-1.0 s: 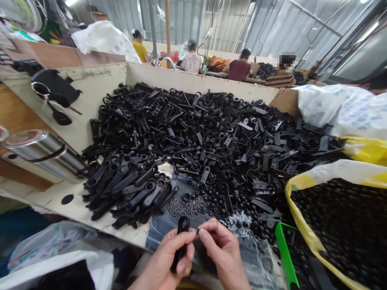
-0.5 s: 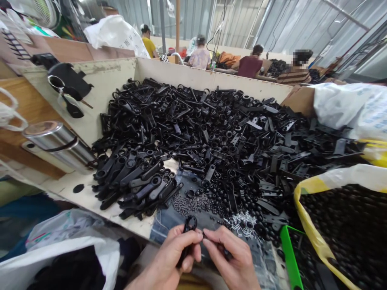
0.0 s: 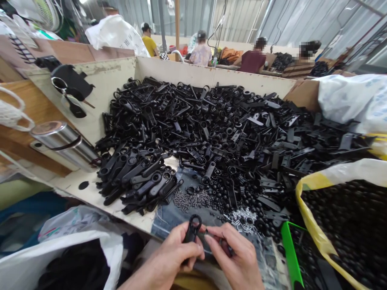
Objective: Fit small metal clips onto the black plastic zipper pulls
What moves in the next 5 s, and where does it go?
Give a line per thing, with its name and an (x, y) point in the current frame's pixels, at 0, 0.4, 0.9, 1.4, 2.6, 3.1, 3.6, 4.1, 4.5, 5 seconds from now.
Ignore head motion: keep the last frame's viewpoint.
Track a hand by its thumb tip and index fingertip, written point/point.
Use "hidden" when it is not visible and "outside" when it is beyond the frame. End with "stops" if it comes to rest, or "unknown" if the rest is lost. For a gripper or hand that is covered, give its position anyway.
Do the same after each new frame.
black ring-ended plastic pull: (192, 233) (192, 232) (194, 229) (188, 221) (197, 227) (196, 218) (196, 207) (181, 216) (193, 223) (194, 221)
flat black plastic lever: hidden hidden hidden hidden hidden (271, 182) (258, 188) (194, 225) (202, 226) (199, 222)
left hand: (203, 247)/(203, 232) (197, 248)/(192, 223) (194, 235)/(192, 224) (193, 223)/(192, 231) (192, 230)/(195, 222) unknown
right hand: (209, 235)/(203, 232) (202, 234)/(198, 234) (203, 234)/(197, 241) (207, 235)/(199, 236) (205, 245)/(198, 243) (277, 184)/(271, 186) (257, 180)/(256, 191) (198, 231)/(196, 213) (212, 242)/(206, 226) (206, 242)/(199, 227)

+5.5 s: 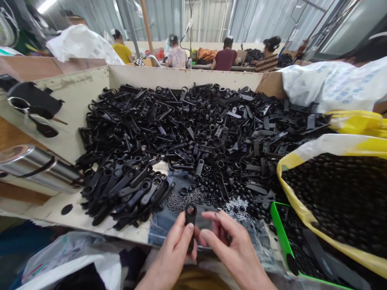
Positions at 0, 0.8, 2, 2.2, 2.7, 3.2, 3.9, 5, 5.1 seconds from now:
black ring-ended plastic pull: (190, 223) (168, 207) hidden hidden hidden hidden hidden hidden hidden
black ring-ended plastic pull: hidden hidden (173, 216) (168, 226) (178, 230) (189, 229) (191, 236) (193, 248) (189, 249)
round black plastic cap: hidden hidden hidden (185, 184) (201, 198) (196, 220) (199, 229) (199, 241) (196, 243)
left hand: (194, 224)/(194, 212) (167, 213)/(167, 201) (182, 203)/(180, 204) (179, 210)/(176, 206) (178, 211)/(187, 213) (201, 228)/(198, 217) (202, 233)/(205, 220) (199, 246)/(205, 240) (196, 249)/(205, 244)
right hand: (198, 229)/(196, 221) (194, 218)/(191, 206) (192, 208)/(197, 221) (184, 190)/(185, 189) (200, 199)/(194, 192) (203, 224)/(198, 223) (208, 234)/(202, 228) (205, 237)/(207, 221) (201, 240)/(202, 228)

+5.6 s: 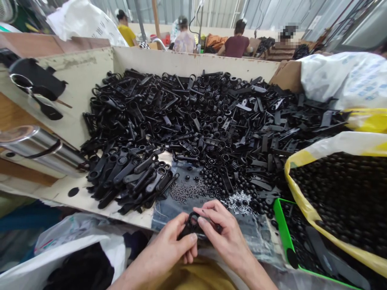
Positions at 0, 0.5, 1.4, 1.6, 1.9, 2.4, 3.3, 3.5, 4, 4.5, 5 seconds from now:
black ring-ended plastic pull: (187, 229) (187, 235) (185, 205) (184, 206) (183, 207) (187, 210) (190, 220) (190, 216) (190, 222) (191, 219) (186, 215)
small metal clip: hidden hidden (209, 196) (200, 203) (199, 205) (202, 207) (206, 213) (205, 214) (205, 215) (195, 215) hidden
left hand: (202, 234)/(199, 222) (195, 236)/(189, 221) (200, 201)/(196, 206) (201, 201)/(196, 208) (201, 201)/(195, 209) (205, 203)/(198, 211) (206, 213)/(200, 216) (209, 210)/(199, 216) (206, 212)/(193, 220) (194, 229)/(187, 211) (191, 217)/(192, 222)
right hand: (201, 218)/(192, 211) (198, 233)/(194, 219) (211, 197)/(208, 202) (204, 202)/(201, 205) (203, 204)/(200, 206) (205, 205)/(201, 210) (209, 213)/(208, 218) (208, 215)/(206, 220) (211, 216)/(206, 216) (202, 216)/(196, 216) (203, 232)/(192, 216)

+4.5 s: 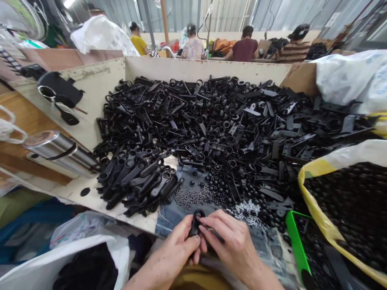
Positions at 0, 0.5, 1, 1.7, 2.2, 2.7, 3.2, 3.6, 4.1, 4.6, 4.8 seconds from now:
black ring-ended plastic pull: (195, 226) (190, 222) (191, 222) (189, 222) (189, 223) (195, 222) (203, 221) (196, 211) (194, 208) (198, 211) (200, 211)
left hand: (198, 237)/(192, 217) (195, 224)/(196, 229) (196, 226)/(196, 229) stops
right hand: (206, 225)/(200, 224) (207, 241)/(196, 224) (209, 233)/(198, 234) (209, 240)/(199, 239) (202, 240)/(195, 236) (266, 221)/(256, 214) (270, 181)/(271, 183) (208, 216)/(209, 217) (202, 218)/(201, 226) (204, 224)/(202, 234) (204, 222)/(201, 233)

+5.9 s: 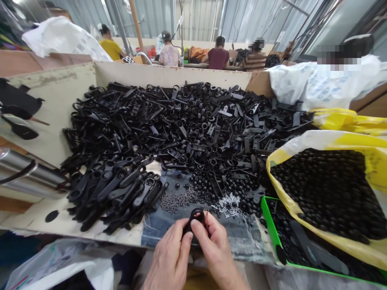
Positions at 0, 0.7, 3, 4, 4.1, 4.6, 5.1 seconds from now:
black ring-ended plastic pull: (192, 224) (195, 221) (188, 256) (188, 254) (189, 253) (186, 257) (157, 236)
right hand: (193, 219)/(194, 230) (193, 221)/(193, 226) (185, 254)/(188, 257) (183, 261)/(185, 254) (184, 259)/(185, 254) (185, 247)/(190, 249) (169, 248)/(172, 235)

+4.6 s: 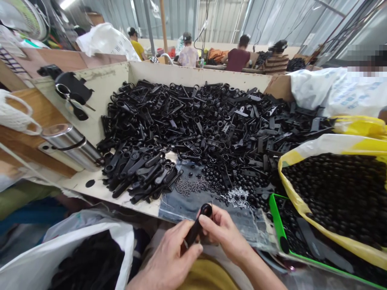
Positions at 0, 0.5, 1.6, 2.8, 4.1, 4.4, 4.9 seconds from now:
black ring-ended plastic pull: (198, 226) (175, 205) hidden hidden hidden hidden hidden
black ring-ended plastic pull: hidden hidden hidden (193, 199) (198, 213) stops
round black plastic cap: hidden hidden hidden hidden (214, 203) (207, 202) (205, 208)
left hand: (195, 245)/(200, 234) (168, 211)/(170, 213) (192, 165)/(198, 152) (202, 192)/(201, 195) (207, 204)/(206, 202) (204, 195)/(209, 207) (211, 216)/(213, 214)
right hand: (200, 214)/(201, 221) (187, 212)/(186, 209) (209, 154)/(208, 155) (222, 153)/(225, 151) (218, 199)/(213, 200) (212, 202)/(206, 201) (213, 209)/(206, 206)

